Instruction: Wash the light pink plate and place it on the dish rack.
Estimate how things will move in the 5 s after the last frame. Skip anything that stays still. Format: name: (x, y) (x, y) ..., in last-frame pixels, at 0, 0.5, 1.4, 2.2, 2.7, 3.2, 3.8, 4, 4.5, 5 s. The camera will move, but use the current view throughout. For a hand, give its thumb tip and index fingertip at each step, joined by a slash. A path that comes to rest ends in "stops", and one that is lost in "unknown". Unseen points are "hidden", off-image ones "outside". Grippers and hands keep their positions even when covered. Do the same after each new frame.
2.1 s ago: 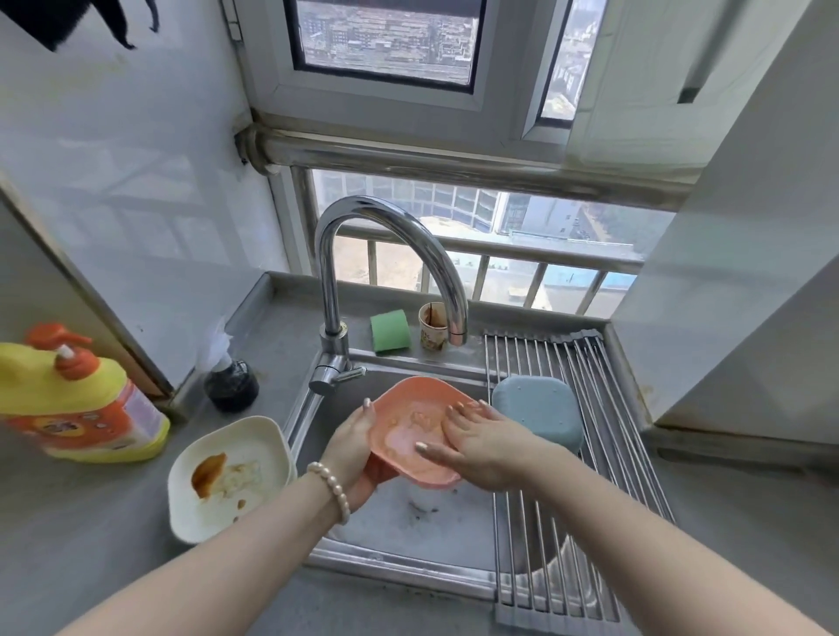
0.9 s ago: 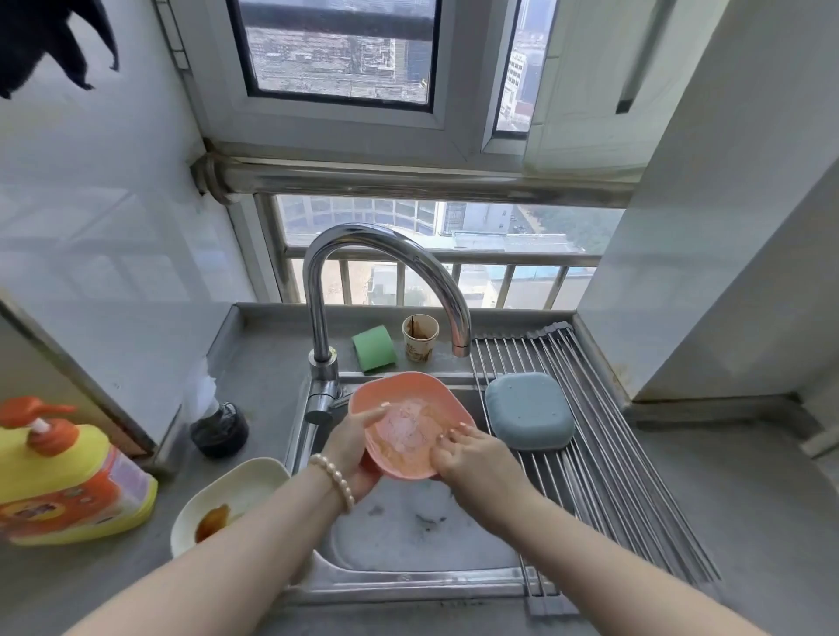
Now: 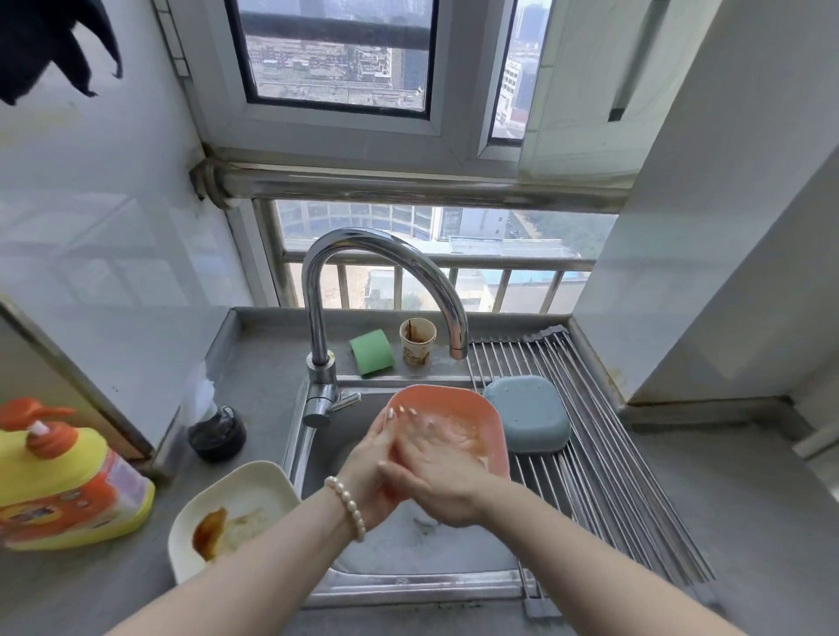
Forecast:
light pink plate: (446, 439) (407, 411) (410, 422) (436, 446) (421, 442) (425, 448) (400, 440) (419, 435) (422, 457) (429, 446)
left hand: (401, 414)/(417, 404) (387, 418)/(386, 406) (363, 416)/(373, 400) (394, 416)/(407, 401) (388, 438)/(407, 428) (387, 407)/(409, 440) (339, 403)/(370, 432) (357, 396)/(383, 412) (376, 385)/(393, 411) (450, 402)/(426, 388)
right hand: (376, 466)/(396, 409) (444, 477)/(438, 484) (412, 479)/(423, 480) (366, 497)/(388, 416) (438, 454)/(458, 467) (459, 392)/(442, 402) (402, 419)/(415, 377) (361, 417)/(364, 380) (392, 375)/(406, 390) (452, 370)/(446, 404)

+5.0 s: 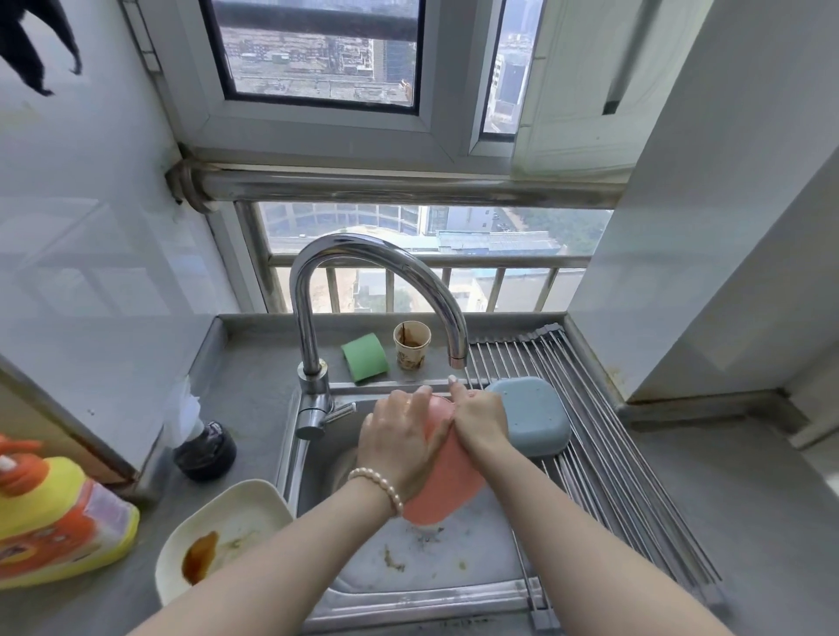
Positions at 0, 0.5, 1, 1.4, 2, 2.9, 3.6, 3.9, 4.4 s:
light pink plate: (430, 459) (438, 457) (415, 432) (419, 441) (408, 472) (387, 472) (417, 452) (396, 474) (392, 509)
left hand: (451, 414)/(425, 398) (397, 398)/(391, 434) (354, 410)/(374, 413) (358, 425)/(394, 426) (443, 425)/(443, 408) (384, 475)/(404, 470) (374, 421)/(404, 448) (360, 463)/(377, 461) (351, 518)/(377, 520)
right hand: (451, 377)/(446, 413) (461, 394)/(459, 408) (365, 419)/(358, 396) (434, 405)/(436, 378) (457, 404)/(440, 424) (401, 440)/(429, 483) (349, 520)/(354, 465) (417, 520)/(446, 513) (373, 430)/(366, 403)

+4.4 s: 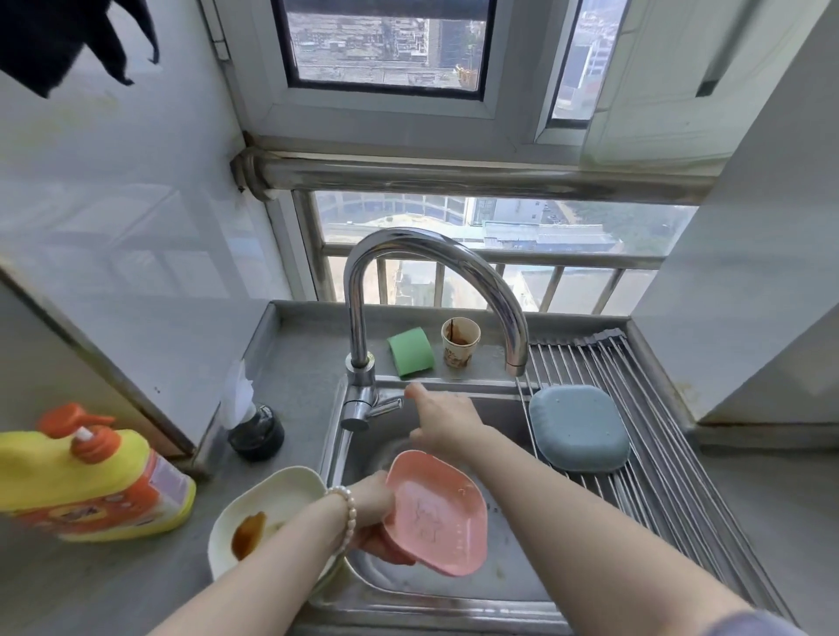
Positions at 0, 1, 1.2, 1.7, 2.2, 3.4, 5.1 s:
light pink plate: (434, 511) (492, 458) (491, 443) (490, 438) (493, 441) (479, 425) (472, 431)
left hand: (392, 516)/(418, 520) (460, 456)/(473, 452) (444, 424)/(470, 435) (444, 430)/(470, 429) (447, 432)/(465, 440) (524, 404)/(472, 363) (413, 379)/(424, 397)
right hand: (418, 428)/(412, 400) (465, 459)/(502, 426) (435, 463)/(437, 424) (424, 451)/(437, 416) (426, 430)/(448, 399) (519, 398)/(502, 408) (442, 397)/(441, 374)

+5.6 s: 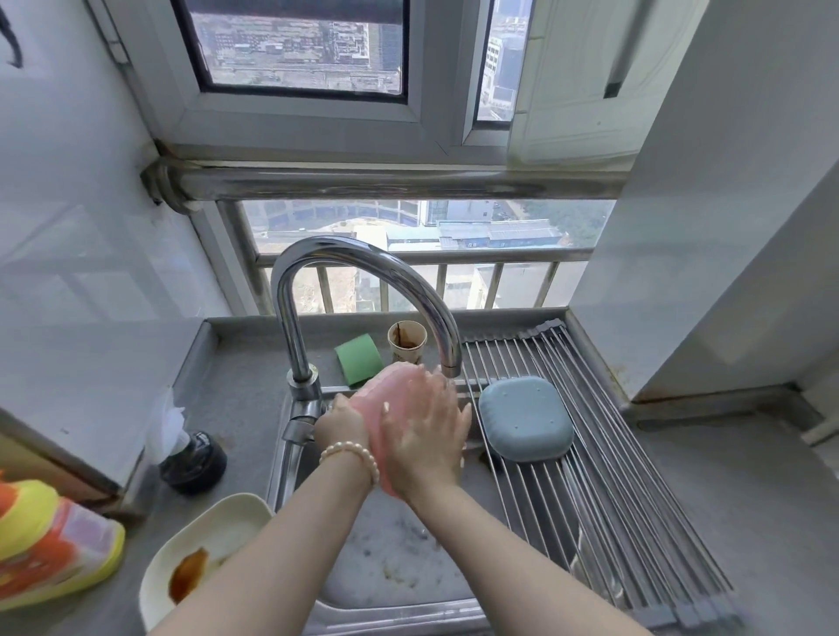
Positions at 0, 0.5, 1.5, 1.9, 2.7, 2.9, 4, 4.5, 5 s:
light pink plate: (402, 428) (409, 453) (440, 432) (424, 423) (412, 425) (406, 431) (426, 463) (426, 465) (439, 463)
left hand: (336, 399)/(349, 413) (352, 397)/(364, 414) (408, 371)/(403, 405) (378, 392)/(385, 418) (361, 416)/(375, 421) (350, 424)/(358, 433) (409, 394)/(415, 411) (437, 392)/(423, 413) (386, 404)/(399, 437)
right hand: (389, 406)/(414, 368) (396, 390)/(416, 400) (485, 383)/(469, 392) (470, 370)/(465, 386) (419, 417)/(420, 387) (410, 399)/(447, 389) (471, 398)/(454, 423) (479, 408)/(457, 429) (463, 395)/(456, 413)

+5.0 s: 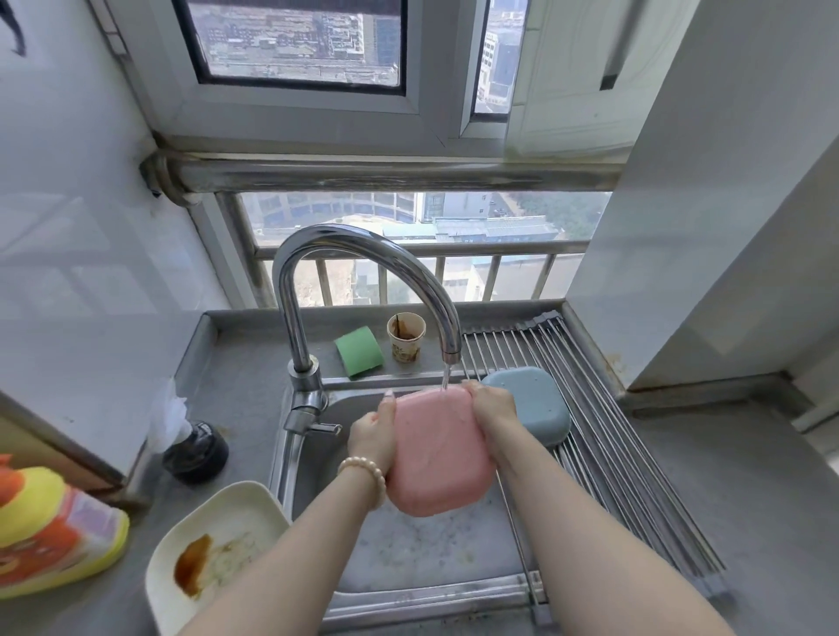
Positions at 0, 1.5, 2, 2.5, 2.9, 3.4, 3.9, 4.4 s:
light pink plate: (439, 450) (442, 426) (438, 439) (432, 439) (430, 413) (416, 424) (428, 437) (429, 424)
left hand: (387, 393)/(399, 425) (451, 381)/(404, 365) (459, 370)/(430, 381) (458, 397)/(434, 375) (394, 380)/(381, 385) (391, 384)/(427, 420) (399, 416)/(414, 396) (377, 379)/(426, 399)
right hand: (463, 384)/(455, 401) (484, 383)/(474, 403) (480, 398)/(467, 409) (482, 395)/(469, 413) (479, 391)/(465, 400) (446, 389)/(458, 424) (424, 457)/(443, 410) (371, 440)/(380, 394)

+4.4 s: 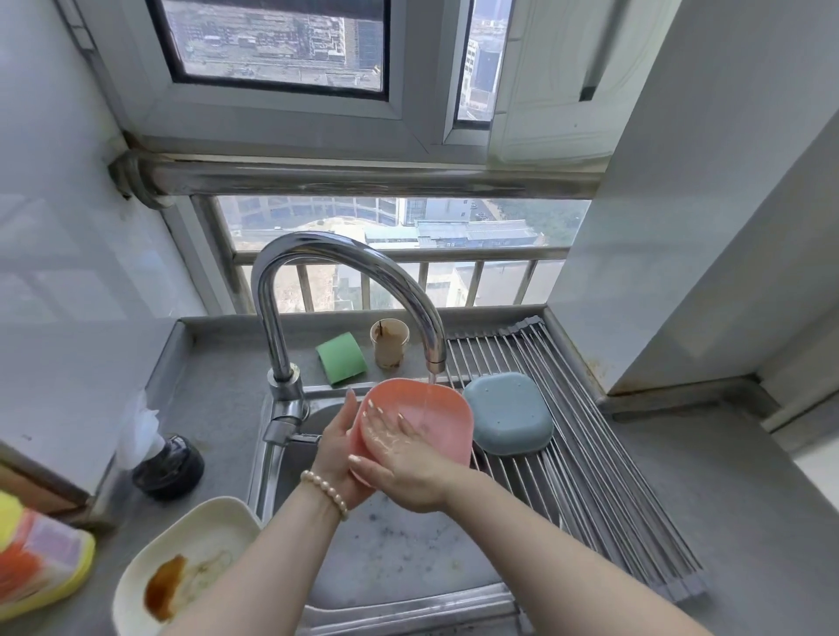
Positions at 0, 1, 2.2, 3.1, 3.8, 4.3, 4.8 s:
light pink plate: (413, 433) (413, 424) (386, 412) (389, 403) (386, 409) (394, 397) (392, 410)
left hand: (360, 388)/(410, 408) (371, 385)/(407, 406) (365, 403)/(370, 401) (390, 443)/(406, 425) (376, 435)/(389, 420) (382, 421)/(398, 413) (377, 433)/(385, 429)
right hand: (354, 452)/(363, 403) (338, 452)/(356, 400) (434, 471)/(412, 469) (390, 461)/(398, 426) (443, 459)/(422, 453) (380, 452)/(404, 428) (373, 464)/(420, 408)

